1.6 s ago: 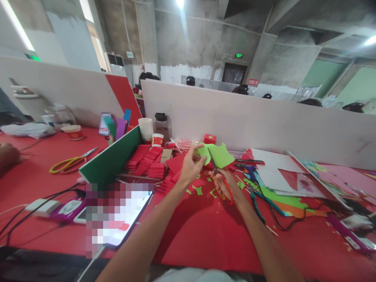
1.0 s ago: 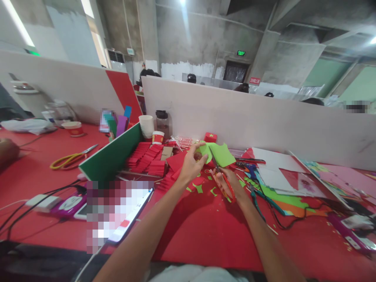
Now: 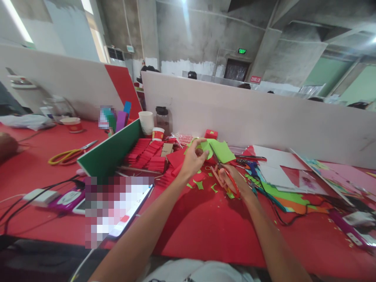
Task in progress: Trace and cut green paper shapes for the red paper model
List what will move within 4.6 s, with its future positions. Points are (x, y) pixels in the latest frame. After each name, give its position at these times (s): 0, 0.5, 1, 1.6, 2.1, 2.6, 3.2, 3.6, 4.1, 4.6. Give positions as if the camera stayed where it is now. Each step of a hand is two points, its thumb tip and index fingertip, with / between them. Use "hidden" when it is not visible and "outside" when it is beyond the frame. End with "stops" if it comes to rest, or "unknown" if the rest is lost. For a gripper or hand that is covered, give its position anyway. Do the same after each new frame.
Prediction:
right hand: (218, 170)/(217, 177) (219, 170)/(216, 175) (217, 170)/(219, 177) (217, 170)/(222, 180) (218, 171)/(225, 182) (222, 170)/(222, 180) (220, 171)/(225, 180) (219, 174)/(227, 183) (222, 176)/(229, 178) (229, 175)/(231, 171)

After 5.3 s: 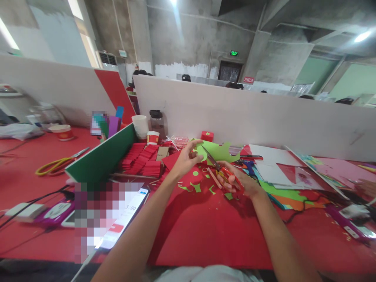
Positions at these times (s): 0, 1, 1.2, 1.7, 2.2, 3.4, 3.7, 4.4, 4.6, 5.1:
left hand: (205, 157)/(204, 144) (206, 162)/(207, 147) (205, 162)/(208, 148) (206, 163)/(209, 147) (204, 151)/(201, 149) (204, 153)/(202, 159) stops
right hand: (227, 178)/(215, 166) (220, 175)/(212, 170) (219, 177)/(212, 171) (221, 175)/(213, 173) (222, 170)/(212, 169) (218, 174)/(209, 171) (216, 173)/(210, 171) (214, 174)/(210, 171) (214, 172)/(210, 169) (217, 172)/(209, 170)

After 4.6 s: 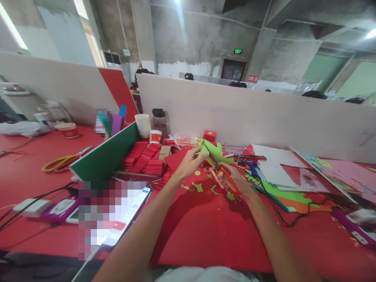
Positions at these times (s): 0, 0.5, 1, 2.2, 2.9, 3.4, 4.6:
red-handled scissors: (218, 167) (218, 167) (218, 167) (218, 168) (218, 167) (227, 160) (231, 165)
left hand: (208, 154)/(207, 158) (207, 152)/(204, 158) (207, 153)/(205, 158) (207, 154)/(204, 160) (210, 155)/(209, 155) (221, 147)/(217, 152) (227, 147)/(222, 157)
right hand: (216, 172)/(212, 169) (219, 172)/(212, 170) (220, 174)/(212, 171) (215, 176)/(212, 170) (217, 173)/(213, 170) (223, 164)/(221, 164) (226, 168)/(224, 169)

